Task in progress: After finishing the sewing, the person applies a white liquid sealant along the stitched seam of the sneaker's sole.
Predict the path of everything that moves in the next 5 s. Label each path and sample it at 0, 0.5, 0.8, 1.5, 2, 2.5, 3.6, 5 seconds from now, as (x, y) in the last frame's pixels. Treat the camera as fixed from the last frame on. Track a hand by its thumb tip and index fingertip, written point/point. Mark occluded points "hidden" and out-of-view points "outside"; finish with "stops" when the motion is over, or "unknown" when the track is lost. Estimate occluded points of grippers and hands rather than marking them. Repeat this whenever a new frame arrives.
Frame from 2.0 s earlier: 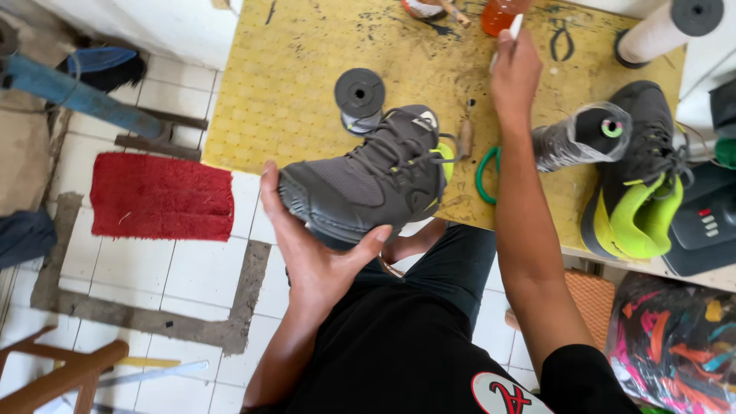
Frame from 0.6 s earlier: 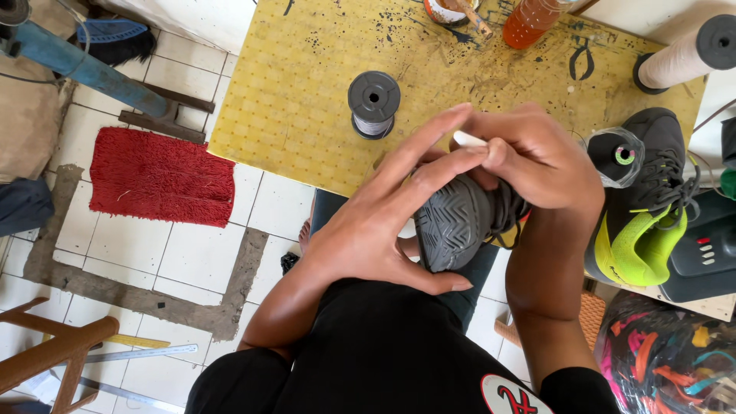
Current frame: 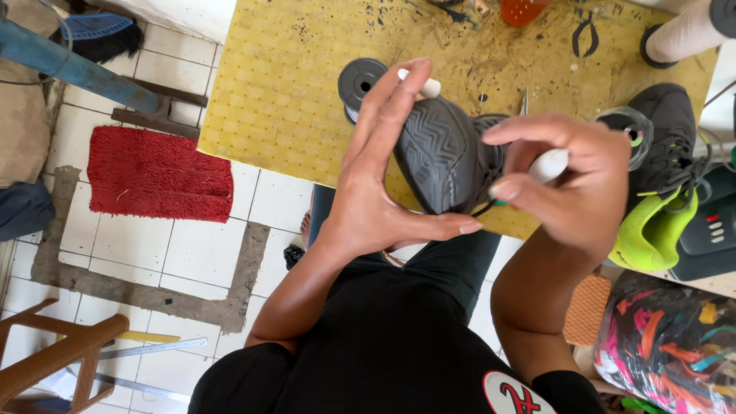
grey and neon-green sneaker: (446, 155) (442, 146) (440, 142) (438, 151) (442, 152) (439, 142) (443, 142) (447, 145)
small white glue bottle: (549, 166) (526, 162) (522, 158) (505, 177) (545, 173) (541, 158) (536, 165) (537, 174)
left hand: (483, 231)/(423, 78) (485, 213)/(418, 73) (483, 205)/(419, 68) (481, 217)/(402, 85) (482, 219)/(400, 86) (485, 208)/(402, 72) (486, 205)/(412, 71) (487, 211)/(412, 71)
right hand: (493, 191)/(491, 146) (468, 183)/(482, 135) (464, 176)/(483, 129) (509, 185)/(532, 154) (564, 194)/(554, 154) (501, 175)/(527, 147) (497, 191)/(516, 148) (507, 213)/(520, 157)

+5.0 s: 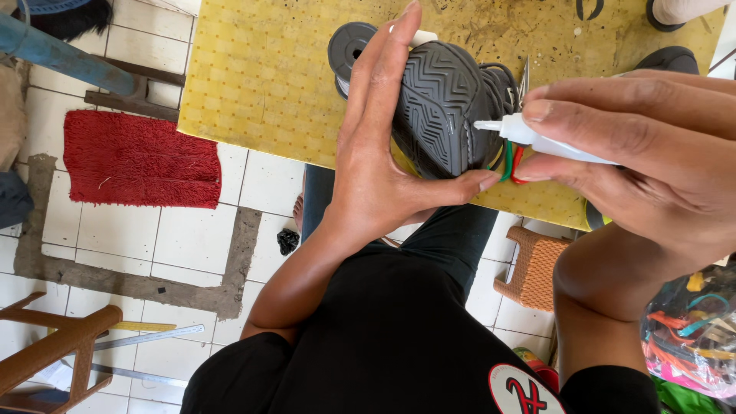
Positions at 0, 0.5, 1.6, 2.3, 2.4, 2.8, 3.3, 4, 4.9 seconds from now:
grey and neon-green sneaker: (451, 109) (448, 107) (446, 102) (442, 102) (441, 101) (438, 99) (422, 111) (435, 155) (405, 163)
small white glue bottle: (552, 138) (544, 136) (535, 138) (520, 151) (519, 154) (513, 162) (581, 171) (540, 249) (500, 240)
white conical bottle cap: (422, 38) (421, 36) (418, 31) (408, 29) (406, 28) (403, 27) (358, 34) hidden (311, 98)
left hand: (494, 182)/(411, 22) (499, 179)/(408, 24) (501, 181)/(404, 18) (488, 183)/(391, 22) (485, 181)/(388, 21) (480, 188)/(380, 21) (428, 175)/(333, 33) (363, 193)/(296, 68) (409, 248)/(288, 97)
right hand: (517, 183)/(534, 120) (499, 165)/(529, 121) (508, 162)/(522, 131) (502, 177)/(511, 145) (507, 170)/(509, 149) (488, 184)/(506, 153) (589, 204)/(592, 169) (559, 275)/(542, 247) (432, 226)/(451, 214)

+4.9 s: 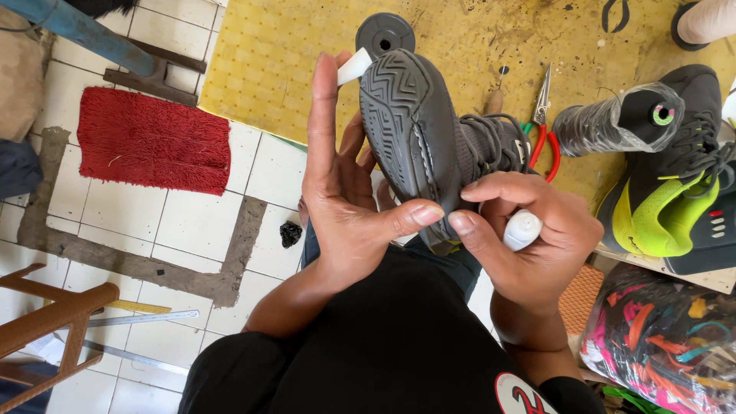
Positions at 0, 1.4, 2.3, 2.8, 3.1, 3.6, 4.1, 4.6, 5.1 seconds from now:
grey and neon-green sneaker: (435, 144) (440, 150) (458, 242) (387, 219) (392, 225) (398, 226) (395, 221) (403, 225) (411, 225)
small white glue bottle: (522, 230) (627, 263) (554, 166) (487, 221) (493, 232) (491, 233) (474, 219) (517, 156) (513, 162)
white conical bottle cap: (353, 67) (314, 48) (475, 129) (446, 79) (460, 87) (472, 98) (464, 103) (476, 119) (482, 117)
left hand: (439, 221)/(324, 69) (343, 152)/(297, 37) (415, 269)/(462, 119) (322, 141)/(448, 62) (337, 140)/(465, 67) (345, 139)/(473, 80) (347, 137)/(465, 90) (359, 149)/(483, 108) (368, 153)/(481, 97)
right hand: (453, 213)/(473, 202) (645, 288)/(658, 252) (570, 183)/(557, 148) (500, 237)/(492, 213) (507, 249)/(498, 221) (500, 253)/(493, 225) (478, 241)/(471, 206) (505, 158)/(503, 132) (496, 155)/(499, 137)

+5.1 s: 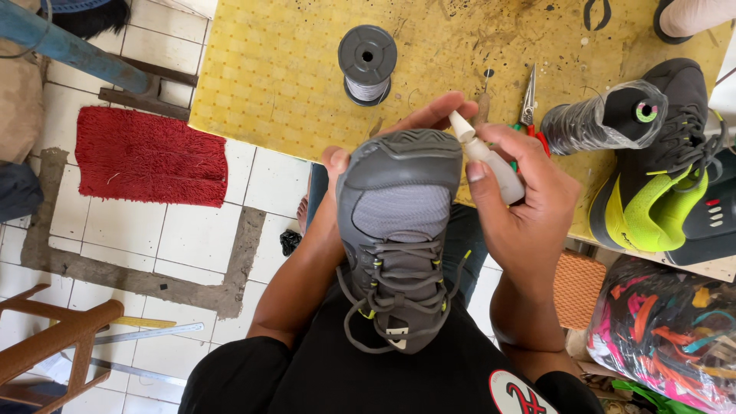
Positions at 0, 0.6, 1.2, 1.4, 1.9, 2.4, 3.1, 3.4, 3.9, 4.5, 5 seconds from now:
grey and neon-green sneaker: (398, 236) (412, 245) (418, 243) (414, 242) (411, 234) (383, 217) (388, 210) (388, 210) (400, 213) (372, 210) (310, 219)
small white glue bottle: (495, 169) (500, 174) (496, 167) (496, 173) (484, 160) (490, 160) (502, 145) (517, 139) (502, 145) (454, 49) outside
white conical bottle cap: (461, 127) (480, 144) (482, 145) (480, 149) hidden hidden (530, 111) (538, 121) (518, 127) (468, 6) outside
left hand: (349, 169)/(461, 106) (377, 187)/(479, 132) (379, 189)/(485, 142) (381, 186)/(482, 147) (371, 182)/(477, 142) (334, 154)/(415, 122) (340, 139)/(393, 145) (326, 155)/(375, 155) (363, 164)/(396, 130) (314, 183)/(322, 173) (239, 202)/(317, 166)
right hand: (476, 164)/(479, 145) (489, 168)/(496, 120) (487, 163)/(484, 116) (488, 177)/(478, 123) (482, 170)/(458, 130) (508, 127)/(493, 114) (553, 115)/(508, 135) (573, 114)/(513, 152) (542, 118)/(492, 156) (455, 22)/(446, 9) (423, 2)/outside

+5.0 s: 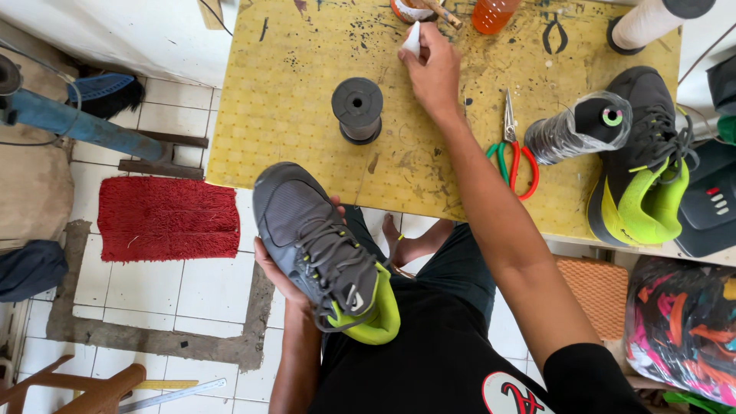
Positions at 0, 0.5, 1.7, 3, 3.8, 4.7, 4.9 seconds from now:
grey and neon-green sneaker: (322, 253) (326, 259) (540, 97) (588, 116) stops
grey and neon-green sneaker: (641, 161) (641, 161) (641, 161) (641, 161) (641, 161) (653, 230) (573, 236)
plastic-wrapped black thread spool: (578, 129) (578, 129) (614, 147) (583, 109) (524, 70) stops
left hand: (257, 245)/(324, 205) (264, 235)/(336, 196) (501, 36)/(528, 36) (490, 137)/(496, 109) (474, 217)/(480, 201) (477, 221)/(482, 203) (506, 288)/(504, 218)
right hand: (399, 55)/(407, 45) (451, 133)/(446, 122) (585, 147)/(655, 136) (578, 118)/(665, 104) (552, 104)/(602, 65) (623, 329)/(646, 335) (561, 347)/(587, 353)

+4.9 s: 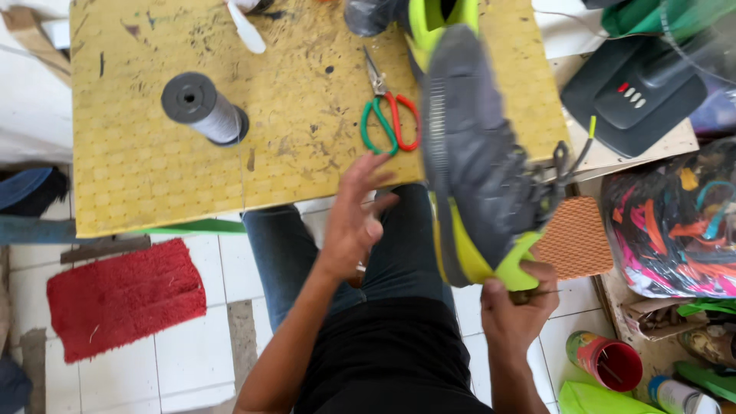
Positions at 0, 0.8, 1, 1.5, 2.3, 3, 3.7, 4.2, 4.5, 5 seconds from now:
grey and neon-green sneaker: (483, 167) (310, 204) (312, 195) (316, 176) (335, 195) (315, 217) (309, 225) (304, 215) (325, 214) (345, 212)
wooden-handled awl: hidden (459, 111) (443, 100) stops
small white paper tag: hidden (336, 256) (336, 247) hidden hidden (464, 114) hidden hidden hidden hidden
left hand: (376, 232)/(374, 163) (257, 233)/(302, 197) (260, 218)/(301, 187) (294, 225)/(314, 196) (327, 243)/(314, 206) (257, 236)/(294, 200) (247, 231)/(297, 205) (254, 227)/(292, 209) (262, 232)/(287, 202) (276, 224)/(288, 190)
right hand: (494, 283)/(520, 280) (446, 134)/(464, 78) (437, 132)/(457, 86) (378, 253)/(362, 235) (358, 209)/(368, 160) (478, 126)/(474, 119) (451, 27)/(459, 20) (331, 265)/(309, 259) (366, 268)/(358, 278) (392, 257)/(384, 263)

